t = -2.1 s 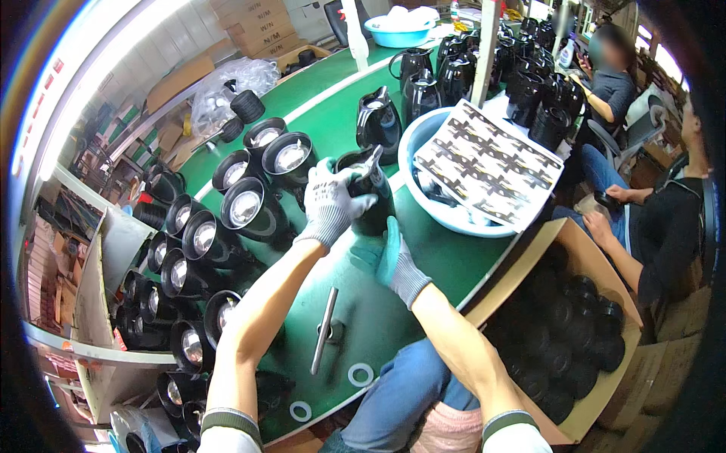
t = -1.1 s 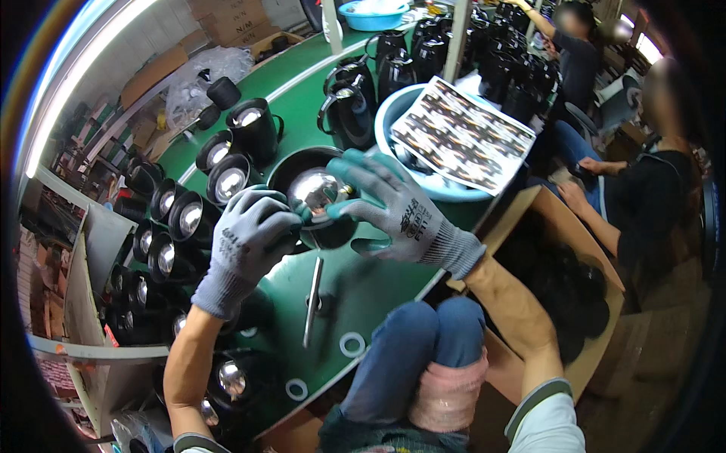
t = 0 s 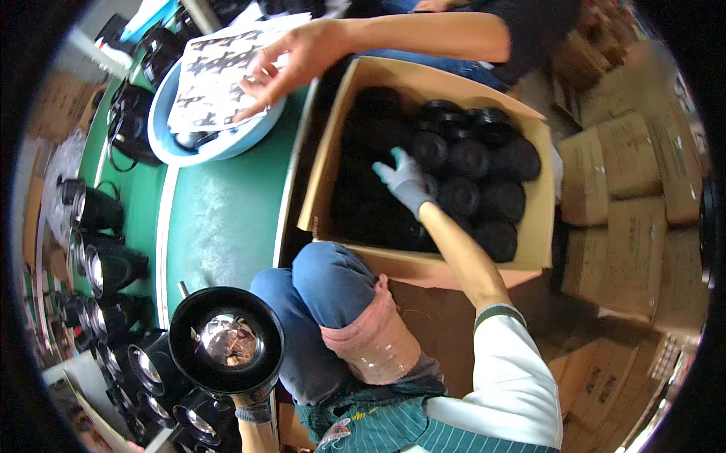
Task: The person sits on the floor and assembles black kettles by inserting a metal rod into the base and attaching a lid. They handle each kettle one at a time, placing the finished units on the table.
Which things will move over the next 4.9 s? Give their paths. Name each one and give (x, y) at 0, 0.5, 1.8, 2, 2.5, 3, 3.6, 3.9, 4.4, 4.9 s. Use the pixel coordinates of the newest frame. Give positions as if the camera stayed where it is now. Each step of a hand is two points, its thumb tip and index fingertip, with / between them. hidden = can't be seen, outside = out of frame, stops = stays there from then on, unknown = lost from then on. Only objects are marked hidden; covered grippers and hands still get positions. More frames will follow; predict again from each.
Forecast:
black kettle: (227, 340) (245, 339) (280, 402) (278, 404) (290, 413) (278, 413) (266, 416) (280, 417) (280, 431) (284, 419)
round black base cap: hidden hidden (340, 360) (343, 340) (352, 352) (344, 359) (323, 378) (326, 433) (361, 403) (320, 433)
left hand: (247, 349)/(245, 327) (247, 340)/(245, 318) (251, 394)/(240, 375) (240, 405)/(221, 395) (247, 417)/(238, 408) (245, 413)/(227, 403) (230, 404)/(215, 393) (245, 382)/(244, 360) (227, 412)/(209, 386) (254, 388)/(253, 367)
right hand: (372, 167)/(390, 149) (383, 155)/(406, 119) (350, 415)/(326, 340) (347, 390)/(338, 324) (358, 364)/(332, 319) (342, 374)/(318, 324) (309, 404)/(289, 327) outside/(283, 388) (349, 401)/(308, 356) outside/(308, 405)

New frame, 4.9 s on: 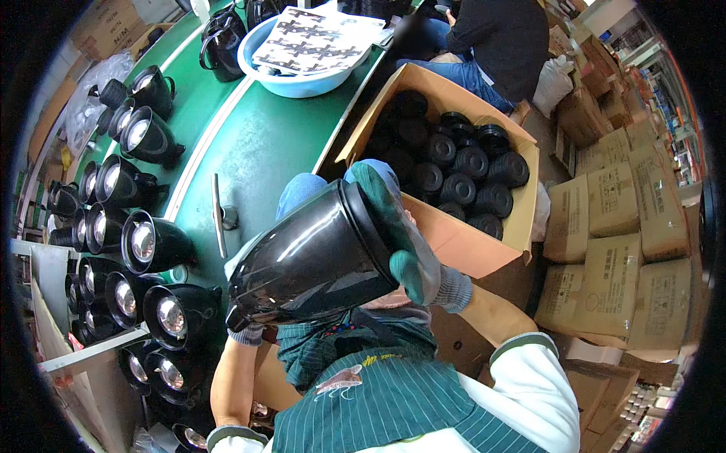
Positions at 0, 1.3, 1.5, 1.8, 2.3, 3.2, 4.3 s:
black kettle: (312, 256) (331, 274) (336, 275) (339, 287) stops
metal T-handle wrench: (220, 216) (215, 208) (231, 202) (323, 233) (331, 246) (346, 262) (318, 251)
round black base cap: (370, 230) (327, 262) (333, 261) (343, 280) stops
left hand: (271, 255)/(275, 238) (232, 209)/(206, 207) (246, 207)/(231, 197) (324, 264)/(310, 215) (347, 267)/(319, 231) (331, 249)/(336, 231) (356, 224)/(341, 235)
right hand: (384, 273)/(374, 186) (337, 293)/(326, 223) (347, 276)/(348, 203) (380, 194)/(342, 190) (320, 211)/(298, 214) (398, 249)/(366, 255) (396, 324)/(390, 310)

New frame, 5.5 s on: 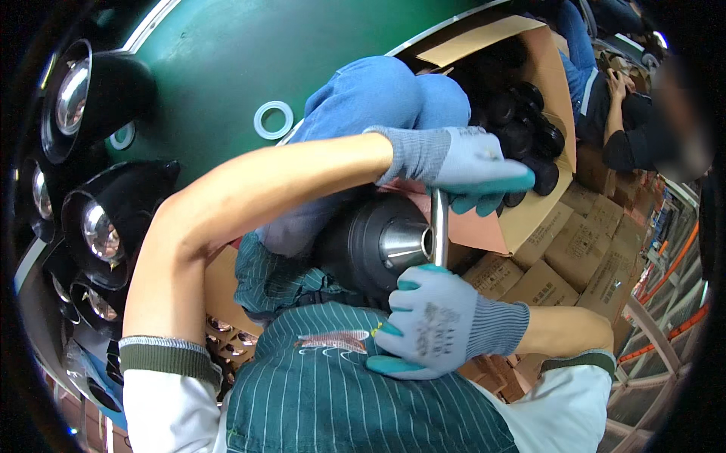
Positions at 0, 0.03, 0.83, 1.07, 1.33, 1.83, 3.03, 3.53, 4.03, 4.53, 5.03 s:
black kettle: (365, 243) (365, 243) (365, 243) (365, 243) (366, 257) (364, 253) (447, 242) outside hidden hidden hidden
metal T-handle wrench: (433, 236) (432, 236) (445, 229) (393, 235) (390, 207) (363, 207) (248, 37) stops
round black base cap: (388, 243) (388, 243) (388, 243) (388, 243) (388, 243) (388, 243) (487, 238) hidden hidden hidden hidden
left hand: (526, 186)/(475, 206) (531, 183)/(478, 207) (426, 211)/(392, 171) (407, 217)/(366, 203) (389, 226)/(358, 178) (370, 250)/(352, 192) (270, 58)/(247, 18) outside unknown
right hand: (384, 360)/(388, 332) (385, 355)/(389, 330) (350, 376)/(350, 343) (457, 262)/(442, 228) (405, 268)/(369, 244) (393, 132)/(366, 115) (458, 289)/(503, 233) outside outside outside/(310, 2) unknown

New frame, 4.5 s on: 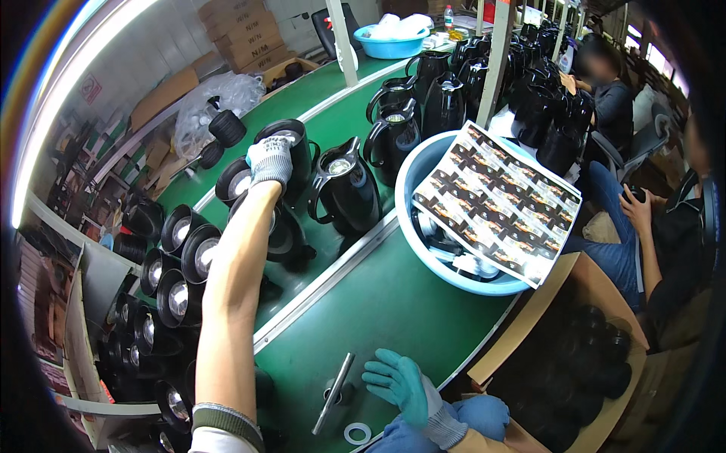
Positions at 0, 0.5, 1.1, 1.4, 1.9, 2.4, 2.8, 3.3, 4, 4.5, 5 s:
black kettle: (286, 155) (240, 147) (421, 442) outside (314, 439) (371, 432) outside outside outside stops
left hand: (288, 152)/(288, 142) (221, 208)/(222, 178) (309, 431)/(312, 408) (347, 424)/(350, 405) (337, 434)/(337, 419) (372, 436)/(379, 423) outside outside outside outside outside
right hand: (409, 355)/(382, 353) (376, 395)/(402, 347) outside outside (498, 358)/(533, 335) outside/(515, 419) outside outside outside outside outside

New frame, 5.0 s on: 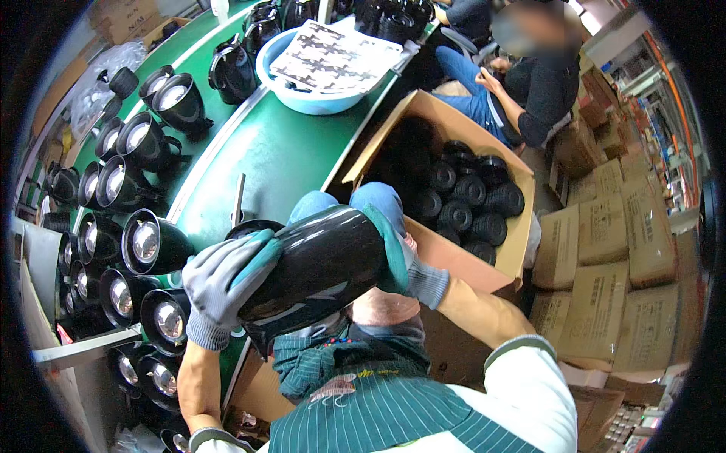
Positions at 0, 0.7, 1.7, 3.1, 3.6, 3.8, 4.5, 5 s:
black kettle: (309, 272) (335, 271) (354, 291) (343, 306) (282, 154) (244, 120) (241, 65) (237, 51)
black kettle: (159, 86) (159, 86) (159, 86) (159, 86) (159, 86) (159, 86) (159, 86) (172, 69)
metal T-handle wrench: (239, 208) (239, 208) (342, 267) (227, 215) stops
round black base cap: (374, 242) (392, 231) (357, 286) (340, 293) hidden hidden hidden hidden
left hand: (258, 267)/(261, 239) (282, 272)/(269, 243) (336, 297)/(331, 249) (234, 225)/(230, 236) (266, 198)/(225, 147) (239, 156)/(210, 104) (238, 81)/(222, 63) (172, 82)/(170, 75)
right hand: (368, 241)/(354, 215) (417, 233)/(386, 209) (386, 213)/(348, 211) (357, 338)/(351, 278) (337, 120)/(300, 128) (288, 103)/(253, 118) (250, 87)/(231, 95) (246, 70)/(236, 85)

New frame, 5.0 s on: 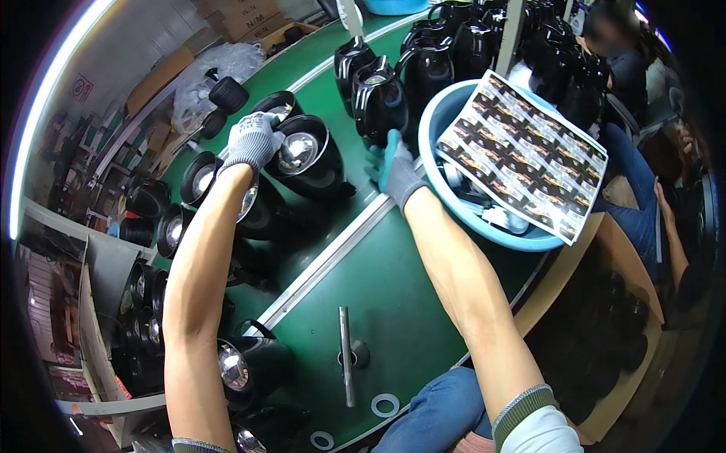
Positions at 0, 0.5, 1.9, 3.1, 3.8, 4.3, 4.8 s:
black kettle: (306, 155) (318, 156) (465, 268) stops
black kettle: (276, 117) (245, 95) (392, 220) stops
black kettle: (256, 204) (256, 204) (239, 189) outside (326, 422) (347, 442) (402, 416)
left hand: (278, 137)/(276, 123) (273, 128)/(273, 93) (226, 231)/(218, 207) outside (386, 448)/(383, 429) (381, 439)/(381, 424) (391, 443)/(394, 425)
right hand: (388, 131)/(373, 148) (446, 282)/(419, 270) (484, 281)/(466, 274) outside (525, 333)/(536, 318) (498, 320)/(517, 290) outside/(573, 448)

